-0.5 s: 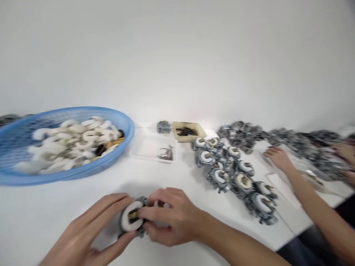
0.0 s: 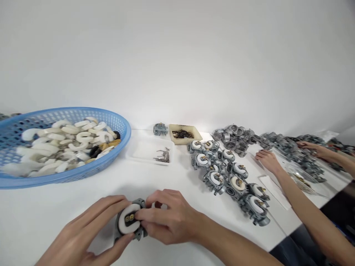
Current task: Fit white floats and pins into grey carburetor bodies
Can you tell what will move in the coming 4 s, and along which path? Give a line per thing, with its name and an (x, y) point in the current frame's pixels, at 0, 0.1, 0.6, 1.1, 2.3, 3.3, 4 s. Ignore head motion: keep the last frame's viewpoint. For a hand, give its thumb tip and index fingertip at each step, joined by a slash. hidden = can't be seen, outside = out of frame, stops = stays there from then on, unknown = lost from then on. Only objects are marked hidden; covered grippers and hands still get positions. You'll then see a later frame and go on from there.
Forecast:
small metal float pin: hidden hidden hidden hidden (144, 209) hidden (152, 197)
right hand: (144, 222)/(136, 216) (145, 222)/(136, 216) (170, 153)/(170, 154) (156, 148)/(158, 143) (142, 209)/(146, 213) outside/(129, 265) (146, 202)/(150, 201)

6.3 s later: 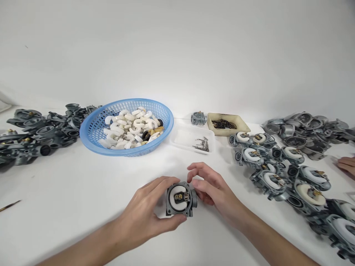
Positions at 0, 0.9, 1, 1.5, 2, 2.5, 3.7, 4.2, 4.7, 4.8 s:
right hand: (190, 179)/(187, 178) (188, 182)/(187, 185) (189, 182)/(187, 185) (193, 204)/(187, 179) (193, 206)/(185, 186) (193, 206)/(184, 185) (196, 175)/(191, 175) (200, 169)/(195, 172) stops

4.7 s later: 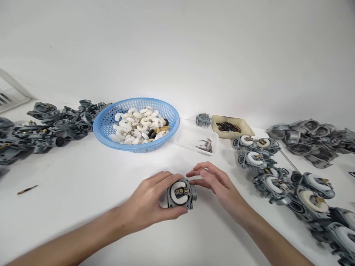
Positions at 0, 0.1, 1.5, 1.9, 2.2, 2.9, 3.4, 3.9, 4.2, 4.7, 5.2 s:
right hand: (203, 165)/(196, 171) (203, 165)/(196, 169) (192, 200)/(189, 191) stops

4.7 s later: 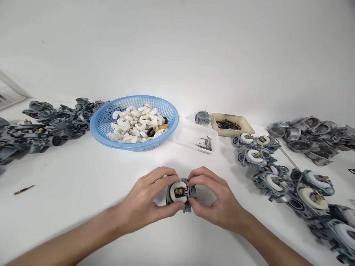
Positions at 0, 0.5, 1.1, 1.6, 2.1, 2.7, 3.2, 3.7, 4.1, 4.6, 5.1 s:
right hand: (192, 198)/(188, 191) (192, 198)/(189, 191) (193, 198)/(189, 191) (192, 198)/(189, 191) (192, 198)/(189, 191) (193, 198)/(188, 190) (194, 206)/(189, 188) (192, 207)/(188, 193) (191, 207)/(187, 193) stops

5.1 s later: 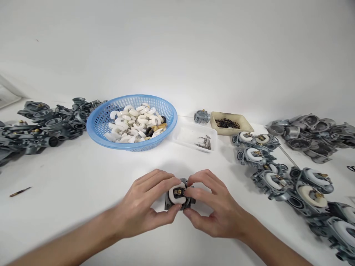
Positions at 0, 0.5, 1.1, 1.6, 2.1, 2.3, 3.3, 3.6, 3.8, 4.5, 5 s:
left hand: (176, 200)/(183, 184) (175, 199)/(183, 184) (175, 199)/(183, 184) (176, 200)/(183, 184) (176, 199)/(183, 184) (175, 198)/(182, 185) (180, 208)/(181, 183) stops
right hand: (188, 207)/(185, 192) (190, 203)/(186, 188) (192, 198)/(188, 191) (192, 198)/(188, 191) (191, 199)/(186, 190) (190, 200)/(186, 189) (196, 196)/(189, 189) (195, 191)/(189, 190) stops

